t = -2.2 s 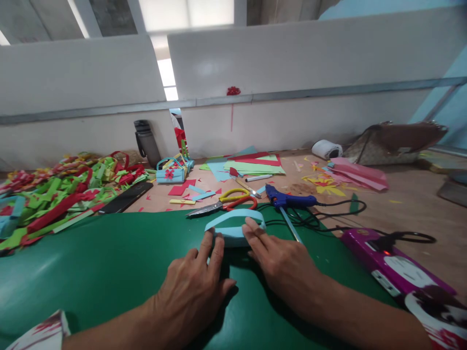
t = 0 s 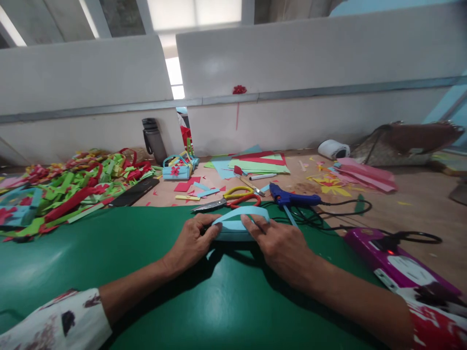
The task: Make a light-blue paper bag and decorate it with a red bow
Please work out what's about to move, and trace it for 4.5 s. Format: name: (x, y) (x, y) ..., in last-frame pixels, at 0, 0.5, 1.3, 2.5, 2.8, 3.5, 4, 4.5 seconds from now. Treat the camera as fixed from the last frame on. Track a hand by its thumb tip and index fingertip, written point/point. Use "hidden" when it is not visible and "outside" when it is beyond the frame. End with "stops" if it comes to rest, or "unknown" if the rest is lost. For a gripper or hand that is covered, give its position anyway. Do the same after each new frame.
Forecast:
light-blue paper bag: (235, 228) (230, 230) (230, 228) (245, 240) (246, 232) (243, 231) (243, 241) (245, 239)
left hand: (222, 224)/(229, 221) (222, 223)/(230, 219) (230, 241)/(233, 220) (236, 227)/(232, 213) (239, 236)/(226, 199) (242, 247)/(244, 223) (238, 237)/(246, 223) (244, 265)/(249, 225)
right hand: (263, 233)/(242, 218) (260, 248)/(239, 231) (249, 248)/(240, 233) (262, 244)/(252, 196) (263, 227)/(258, 202) (253, 230)/(247, 210) (251, 229)/(243, 210) (255, 221)/(248, 208)

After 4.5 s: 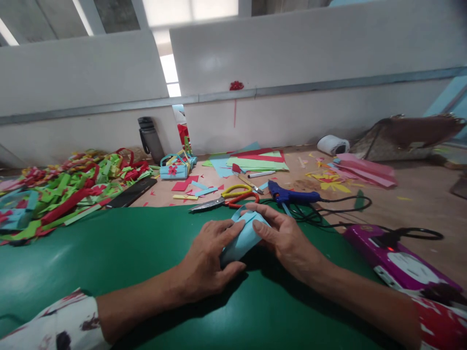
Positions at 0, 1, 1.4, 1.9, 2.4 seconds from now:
light-blue paper bag: (242, 238) (231, 224) (183, 206) (175, 216) (168, 214)
left hand: (241, 264)/(246, 224) (219, 244)/(228, 211) (176, 218)/(182, 191) (164, 223)/(174, 202) (182, 232)/(194, 215)
right hand: (251, 220)/(245, 207) (249, 233)/(252, 198) (251, 263)/(246, 216) (256, 266)/(242, 222) (260, 268)/(238, 232)

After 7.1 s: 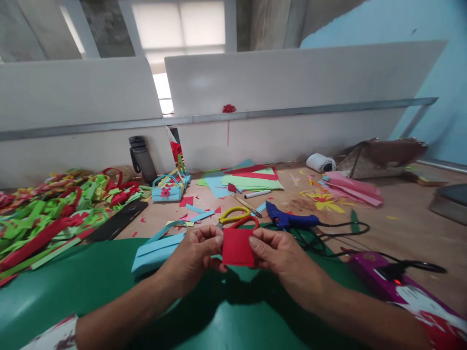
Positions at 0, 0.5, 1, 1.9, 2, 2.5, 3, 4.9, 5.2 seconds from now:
red paper square: (239, 247) (242, 250) (242, 250) (238, 249) (240, 250) (245, 254) (249, 258) (248, 264) (246, 265)
red paper square: hidden hidden (247, 272) (242, 332) stops
left hand: (228, 238)/(223, 239) (234, 244)/(234, 249) (236, 242)/(242, 244) (246, 256)/(242, 273) (249, 261)/(246, 274) (230, 270)/(245, 246) (235, 271)/(248, 252) unknown
right hand: (244, 235)/(240, 244) (242, 266)/(241, 269) (248, 258)/(246, 269) (250, 247)/(248, 244) (251, 245)/(250, 243) (252, 251)/(250, 283) (250, 255)/(249, 281) (244, 274)/(250, 285) (243, 275)/(248, 283)

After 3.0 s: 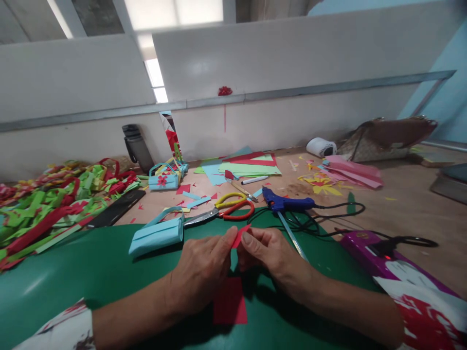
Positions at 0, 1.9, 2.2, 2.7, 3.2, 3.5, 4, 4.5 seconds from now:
red paper square: (240, 236) (239, 242) (238, 243) (240, 241) (241, 234) (245, 221) (239, 230) (237, 235)
red paper square: (230, 300) (230, 300) (230, 300) (230, 300) (230, 300) (233, 313) (238, 311) (235, 315)
red paper square: hidden hidden hidden hidden (219, 226) (232, 293) (234, 289) (227, 285)
right hand: (239, 233)/(240, 257) (235, 251)/(241, 261) (234, 252)/(239, 259) (235, 248)/(239, 261) (245, 230)/(246, 239) (248, 217)/(247, 221) (243, 226)/(243, 232) (242, 231)/(245, 239)

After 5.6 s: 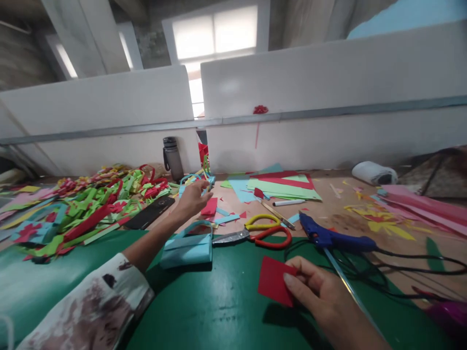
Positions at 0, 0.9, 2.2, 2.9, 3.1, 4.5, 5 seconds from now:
red paper square: (277, 281) (281, 311) (302, 268) (273, 321) stops
left hand: (215, 194)/(214, 189) (281, 317)/(268, 328) (235, 282)/(242, 290) (258, 336)/(265, 345) (267, 347)/outside outside outside/(274, 345)
right hand: (278, 269)/(282, 283) (304, 264)/(309, 292) (311, 276)/(317, 287) (294, 328)/outside (291, 334)/outside (279, 311)/(289, 337) (278, 308)/(289, 333)

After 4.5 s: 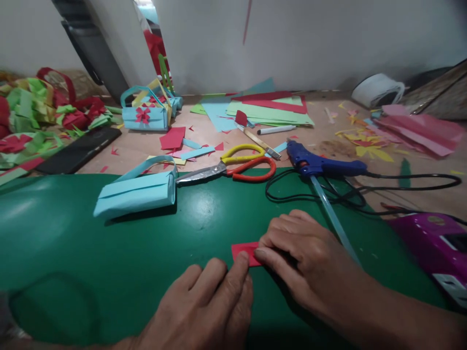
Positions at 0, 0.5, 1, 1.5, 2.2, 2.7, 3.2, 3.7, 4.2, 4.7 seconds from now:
left hand: (234, 296)/(248, 279) (238, 298)/(249, 273) (264, 344)/(249, 273) (266, 341)/(249, 270) (260, 331)/(248, 270) (239, 309)/(257, 264) (250, 320)/(258, 262) (251, 321)/(257, 264) (251, 324)/(258, 264) (254, 325)/(258, 263)
right hand: (259, 246)/(267, 266) (258, 243)/(267, 262) (257, 242)/(265, 261) (257, 242)/(265, 261) (257, 242)/(265, 260) (262, 248)/(268, 260) (274, 247)/(277, 250) (277, 239)/(273, 252) (270, 241)/(275, 257) (269, 238)/(274, 255)

